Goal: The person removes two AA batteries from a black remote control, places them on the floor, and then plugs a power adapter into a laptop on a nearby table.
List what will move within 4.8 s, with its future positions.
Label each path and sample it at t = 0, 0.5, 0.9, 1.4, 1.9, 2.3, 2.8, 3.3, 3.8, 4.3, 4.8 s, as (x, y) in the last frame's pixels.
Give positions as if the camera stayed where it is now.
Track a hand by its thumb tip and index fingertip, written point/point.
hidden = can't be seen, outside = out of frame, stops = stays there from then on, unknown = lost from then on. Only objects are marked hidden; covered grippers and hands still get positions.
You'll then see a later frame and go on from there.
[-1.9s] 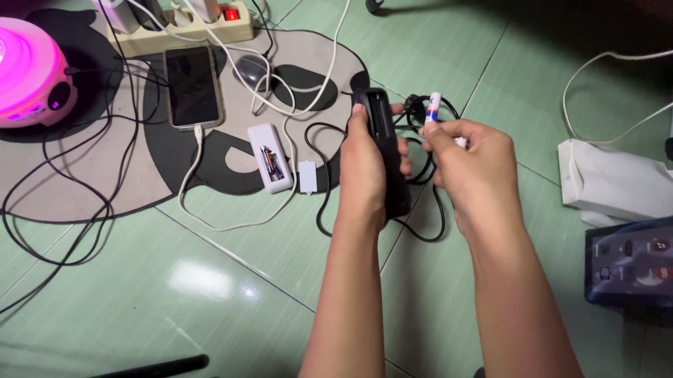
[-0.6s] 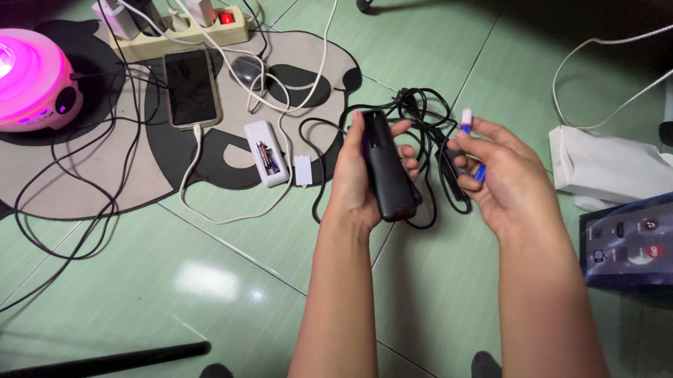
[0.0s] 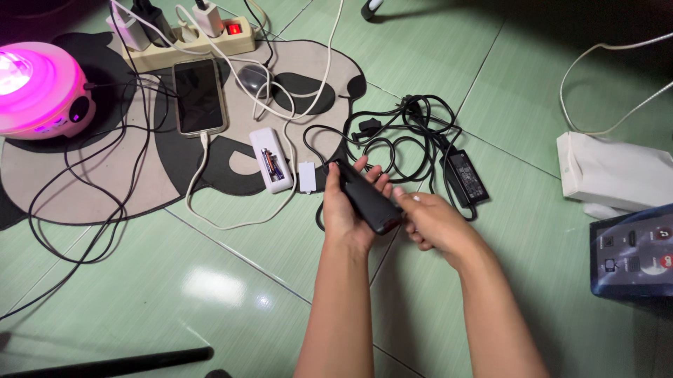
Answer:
black remote control: (367, 196) (335, 209) (341, 193) (343, 201) (342, 200) (342, 196) (340, 201) (341, 201) (340, 199) (346, 197) (353, 194)
black battery cover: hidden (390, 200) (378, 205) (363, 184) (333, 156) (329, 150) stops
pair of blue and white AA batteries: (439, 180) (419, 203) (404, 209) (383, 186) (352, 150) (363, 151) (342, 176) stops
left hand: (330, 166)/(366, 158) (310, 176)/(329, 186) (345, 196)/(331, 189) (339, 205)/(327, 195) (343, 207)/(328, 203) (342, 207)/(327, 205) (340, 210)/(327, 206) (337, 206)/(328, 207) (336, 208)/(325, 207) (330, 153)/(343, 166) (417, 104)/(412, 114)
right hand: (398, 193)/(405, 219) (401, 200)/(402, 216) (388, 207)/(388, 219) (371, 182)/(375, 192) (342, 154)/(348, 166) (348, 154)/(354, 163) (339, 188)/(351, 177) (347, 168)/(341, 163) (361, 170)/(353, 168) (414, 163)/(406, 174) (518, 107)/(505, 118)

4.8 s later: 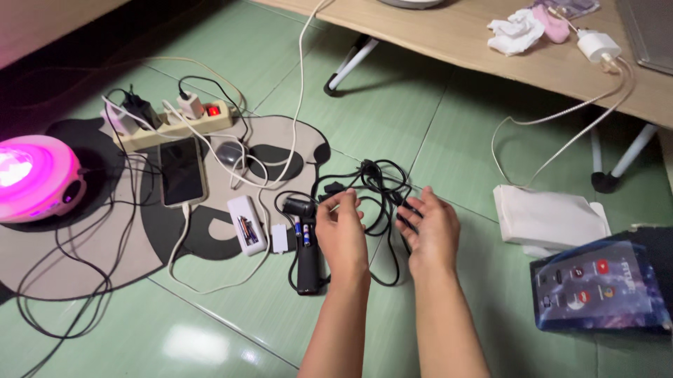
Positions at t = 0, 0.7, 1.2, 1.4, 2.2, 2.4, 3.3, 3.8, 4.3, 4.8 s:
left hand: (350, 192)/(350, 196) (370, 121)/(361, 138) outside unknown
right hand: (427, 190)/(423, 194) (473, 130)/(463, 139) outside unknown

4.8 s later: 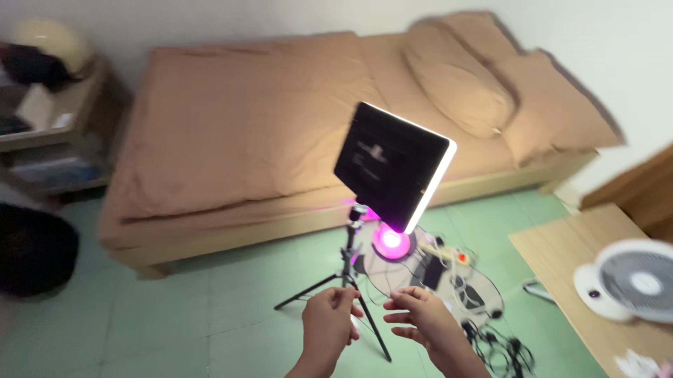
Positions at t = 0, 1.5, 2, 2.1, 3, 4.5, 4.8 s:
round white star projector lamp: (392, 243) (392, 243) (392, 243) (396, 263) (398, 264) (395, 257) (395, 257)
left hand: (351, 288)/(357, 301) (444, 285)/(440, 285) (409, 276)/(396, 278) (406, 277)/(392, 280) (399, 277)/(389, 276) (394, 277)/(381, 278) (395, 278)/(382, 279)
right hand: (395, 294)/(393, 298) (455, 282)/(453, 284) (420, 274)/(422, 271) (416, 274)/(418, 269) (412, 281)/(414, 281) (449, 265)/(453, 267) (449, 265)/(454, 268)

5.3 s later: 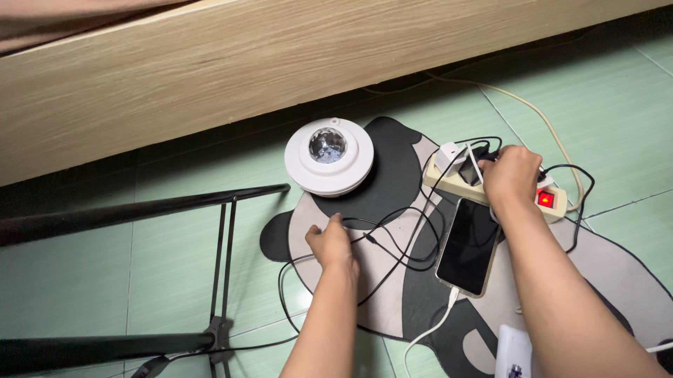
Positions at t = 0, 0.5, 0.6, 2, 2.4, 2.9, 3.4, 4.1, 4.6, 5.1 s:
thin black USB cable: (405, 231) (406, 228) (405, 227) (319, 244) (300, 212) (326, 232) (331, 226) stops
left hand: (337, 216)/(314, 227) (336, 214)/(311, 225) (335, 214)/(310, 224) (240, 97)/(251, 67) (263, 147)/(257, 133) (275, 124)/(243, 91) (388, 189)/(381, 159) (456, 277)/(433, 245) (470, 261)/(451, 231) (515, 251)/(491, 214)
right hand: (479, 162)/(497, 163) (489, 151)/(505, 163) (495, 144)/(510, 156) (345, 220)/(347, 203) (343, 227)/(340, 215) (371, 214)/(365, 208) (412, 213)/(411, 209) (552, 168)/(550, 178) (623, 174)/(611, 192) (540, 192)/(541, 176)

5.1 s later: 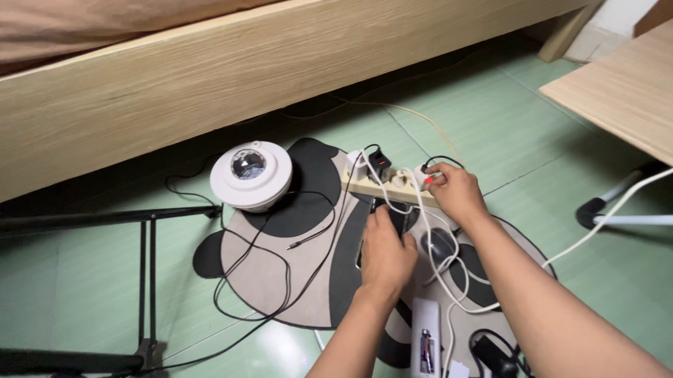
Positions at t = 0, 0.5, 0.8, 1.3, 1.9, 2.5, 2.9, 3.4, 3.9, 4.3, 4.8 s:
white fan plug with cord: (414, 181) (410, 181) (411, 178) (412, 177) (439, 149) outside (629, 285) (586, 252) stops
black laptop power adapter with cord: (504, 331) (504, 331) (504, 331) (504, 331) (504, 331) (504, 331) (504, 331) (504, 331) outside outside outside
left hand: (407, 236)/(387, 209) (397, 240)/(374, 214) (397, 242)/(375, 218) (399, 246)/(377, 222) (407, 251)/(382, 225) (460, 315)/(437, 278) (466, 343)/(449, 309) (463, 357)/(451, 329) (468, 360)/(457, 330) (468, 355)/(457, 331) outside/(600, 371)
right hand: (429, 186)/(428, 173) (407, 179)/(413, 165) (408, 173)/(413, 166) (418, 171)/(420, 166) (455, 135)/(460, 136) (661, 291)/outside (622, 269)/(605, 248) outside (619, 368)/(621, 353) outside outside/(600, 375)

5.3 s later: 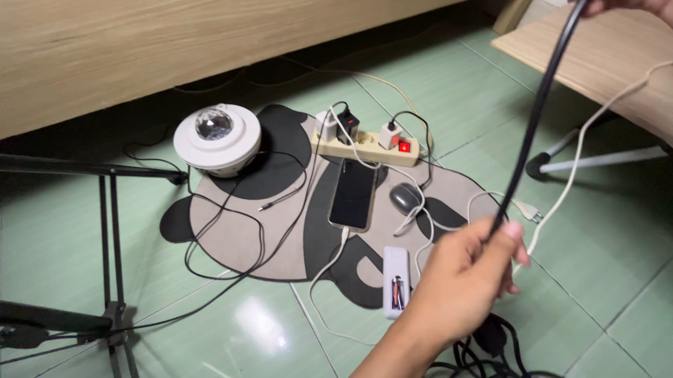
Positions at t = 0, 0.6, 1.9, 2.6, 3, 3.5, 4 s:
black laptop power adapter with cord: (503, 220) (350, 146) (337, 134) (337, 133) (341, 130) (338, 131) (334, 132)
left hand: (520, 224)/(528, 257) (331, 132)/(331, 133) (332, 137)/(328, 139) (335, 146)/(333, 147) (341, 138)/(337, 137) (343, 136)/(339, 137) (338, 142)/(333, 142)
right hand: outside (413, 61)/(413, 71) (367, 129)/(363, 120) (368, 125)/(364, 121) (367, 123)/(364, 121) (371, 125)/(363, 124) (374, 123)/(366, 123)

